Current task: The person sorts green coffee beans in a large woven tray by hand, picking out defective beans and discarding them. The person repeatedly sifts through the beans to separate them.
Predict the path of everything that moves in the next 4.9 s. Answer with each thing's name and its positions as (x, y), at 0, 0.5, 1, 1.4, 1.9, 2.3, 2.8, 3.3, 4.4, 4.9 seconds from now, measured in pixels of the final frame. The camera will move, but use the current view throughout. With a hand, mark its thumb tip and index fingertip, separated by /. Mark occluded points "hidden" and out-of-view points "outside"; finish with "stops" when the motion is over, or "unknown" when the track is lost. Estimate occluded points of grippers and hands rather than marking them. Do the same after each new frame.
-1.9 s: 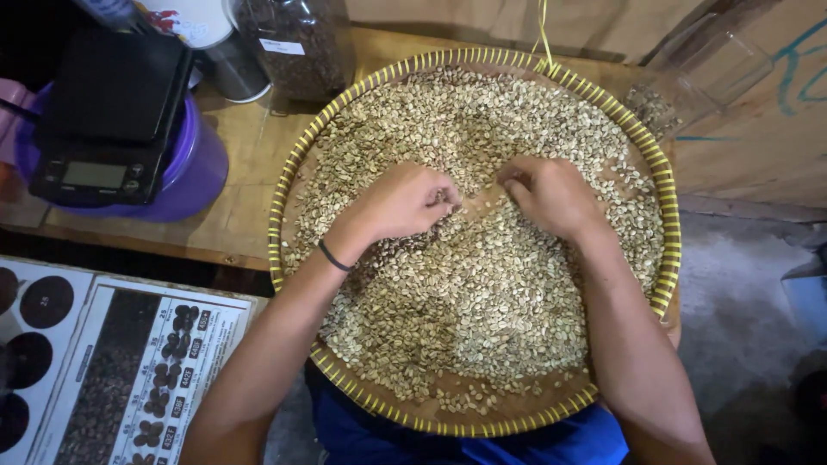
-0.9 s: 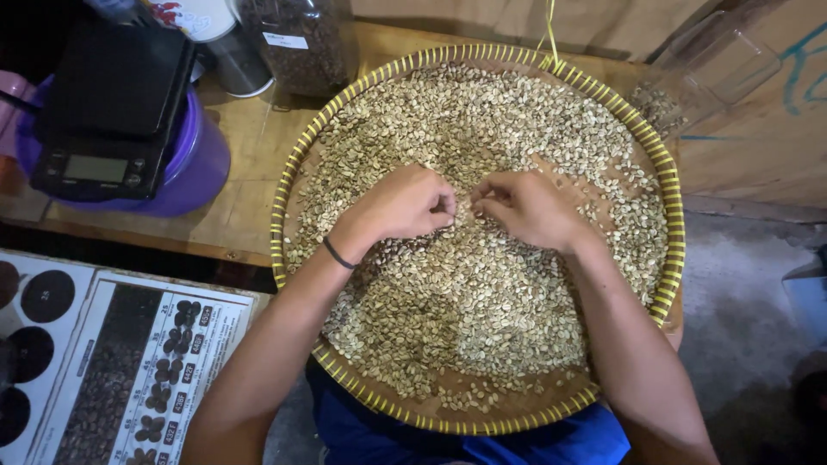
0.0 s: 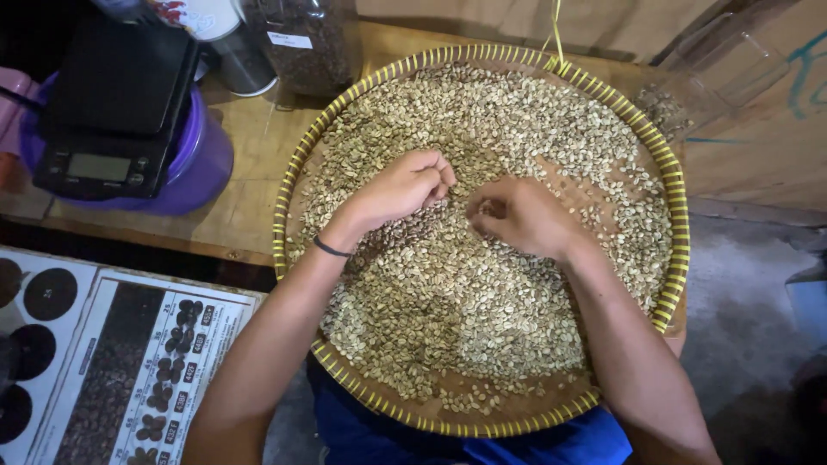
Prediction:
left hand: (435, 176)/(451, 192) (435, 217)/(437, 211) (421, 213)/(416, 221) (433, 228)/(430, 225) (448, 184)/(446, 192) (454, 199)/(455, 208) (452, 205)/(453, 203) (438, 214)/(441, 214) (437, 160)/(488, 168) (516, 160)/(549, 158)
right hand: (468, 230)/(463, 225) (476, 227)/(467, 220) (448, 226)/(433, 213) (481, 231)/(472, 222) (497, 208)/(484, 194) (490, 205)/(484, 201) (477, 203)/(474, 202) (518, 166)/(496, 186) (479, 154)/(454, 185) (507, 156)/(487, 161)

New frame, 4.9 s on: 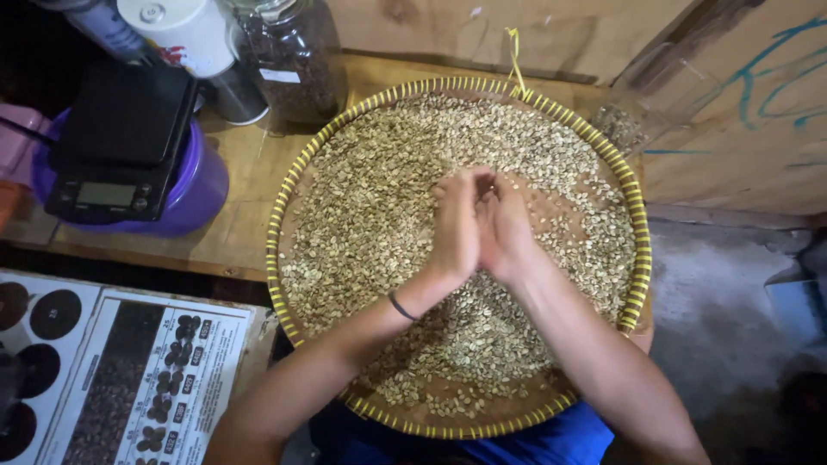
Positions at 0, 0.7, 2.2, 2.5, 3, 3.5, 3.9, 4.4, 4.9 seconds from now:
pile of green coffee beans: (457, 256) (436, 257) (451, 255) (453, 253) stops
left hand: (478, 175)/(509, 172) (481, 242)/(469, 200) (405, 193)/(386, 164) (395, 188)/(390, 159) (437, 217)/(426, 175) (456, 177)/(460, 169) (462, 183)/(459, 181) (452, 174)/(468, 190) (483, 243)/(482, 238)
right hand: (474, 172)/(458, 178) (485, 208)/(502, 230) (402, 214)/(441, 171) (380, 263)/(396, 211) (507, 197)/(509, 188) (502, 194)/(504, 194) (506, 197)/(512, 200) (490, 212)/(489, 199) (492, 246)/(488, 238)

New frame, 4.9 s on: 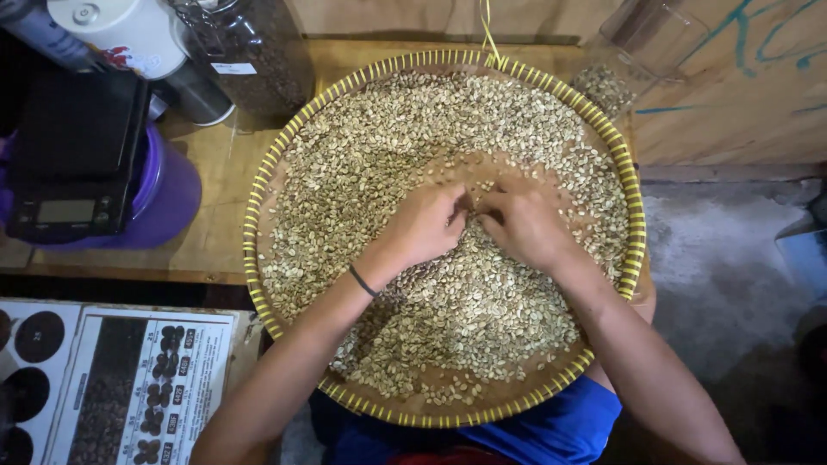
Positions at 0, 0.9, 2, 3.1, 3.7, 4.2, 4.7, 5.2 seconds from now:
left hand: (466, 225)/(465, 219) (469, 225)/(471, 224) (443, 189)/(449, 189) (429, 166)/(439, 184) (437, 184)/(443, 187) (440, 190)/(446, 184) (438, 194)/(431, 189) (426, 186)/(424, 184)
right hand: (476, 227)/(472, 220) (498, 204)/(482, 194) (471, 188)/(467, 182) (470, 216)/(474, 207) (463, 224)/(462, 217) (470, 213)/(469, 203) (452, 192)/(446, 181) (452, 197)/(456, 185)

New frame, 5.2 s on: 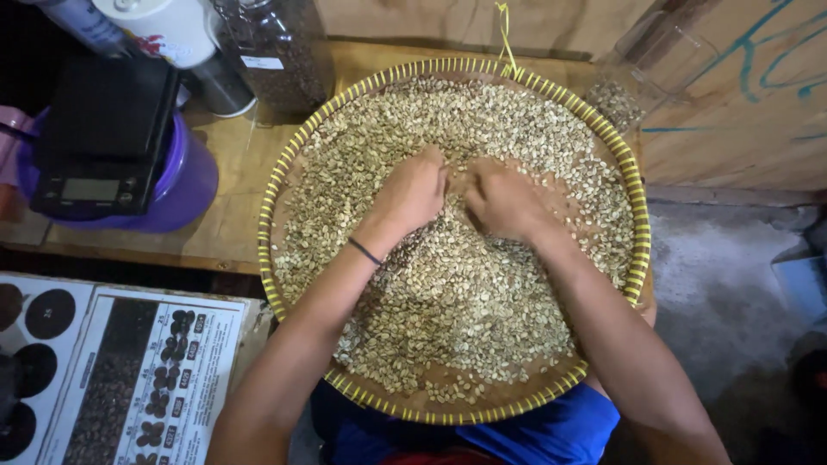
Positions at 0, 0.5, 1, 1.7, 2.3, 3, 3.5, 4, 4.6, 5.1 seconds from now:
left hand: (440, 187)/(438, 186) (441, 164)/(447, 169) (441, 179)/(445, 182) (448, 185)/(442, 171) (445, 192)/(457, 197) (444, 230)/(443, 231) (439, 188)/(448, 201) (465, 242)/(467, 244) (456, 218)/(465, 227) (453, 221)/(454, 220)
right hand: (464, 200)/(467, 189) (505, 173)/(482, 170) (462, 170)/(457, 166) (473, 173)/(472, 178) (461, 215)/(455, 204) (462, 242)/(459, 235) (502, 213)/(492, 222) (499, 232)/(489, 236) (506, 219)/(505, 213) (504, 235)/(505, 231)

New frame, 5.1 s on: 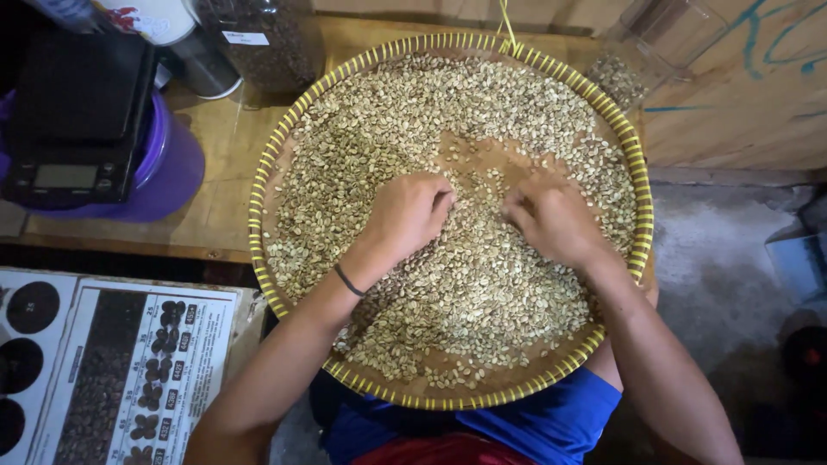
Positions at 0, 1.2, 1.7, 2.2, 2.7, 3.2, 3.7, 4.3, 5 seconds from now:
left hand: (449, 204)/(450, 203) (456, 225)/(457, 226) (468, 225)/(468, 225) (444, 201)/(448, 203) (438, 188)/(440, 185) (450, 209)/(457, 202) (480, 210)/(487, 209) (451, 144)/(459, 171) (478, 172)/(472, 177)
right hand: (501, 218)/(502, 214) (496, 222)/(503, 212) (519, 196)/(513, 195) (481, 252)/(466, 278) (530, 146)/(511, 138) (511, 206)/(504, 199) (510, 207)/(504, 198) (492, 212)/(493, 210) (516, 206)/(518, 197)

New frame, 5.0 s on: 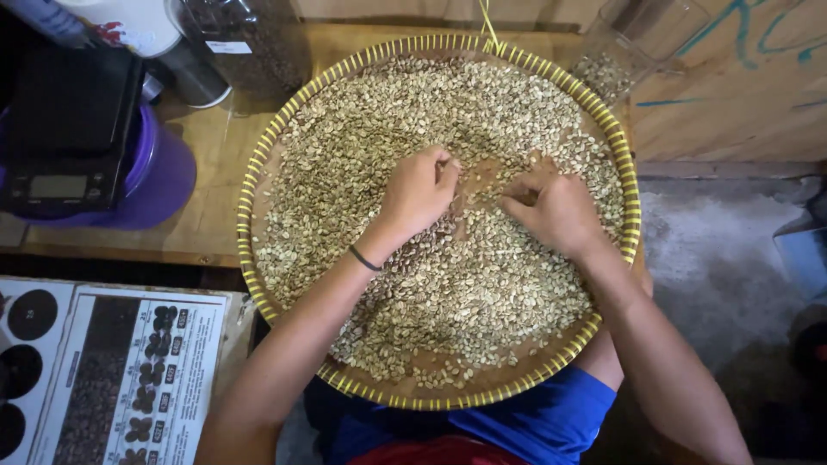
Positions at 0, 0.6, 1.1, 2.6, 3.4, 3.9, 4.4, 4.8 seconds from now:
left hand: (462, 171)/(458, 177) (452, 203)/(457, 202) (442, 198)/(445, 197) (389, 158)/(397, 170) (418, 217)/(420, 215) (408, 190)/(406, 190) (380, 156)/(386, 163) (417, 208)/(419, 199)
right hand: (502, 204)/(504, 195) (512, 183)/(504, 179) (464, 213)/(456, 204) (446, 217)/(439, 207) (443, 219)/(434, 208) (445, 211)/(448, 209) (444, 192)/(436, 193) (462, 205)/(463, 201)

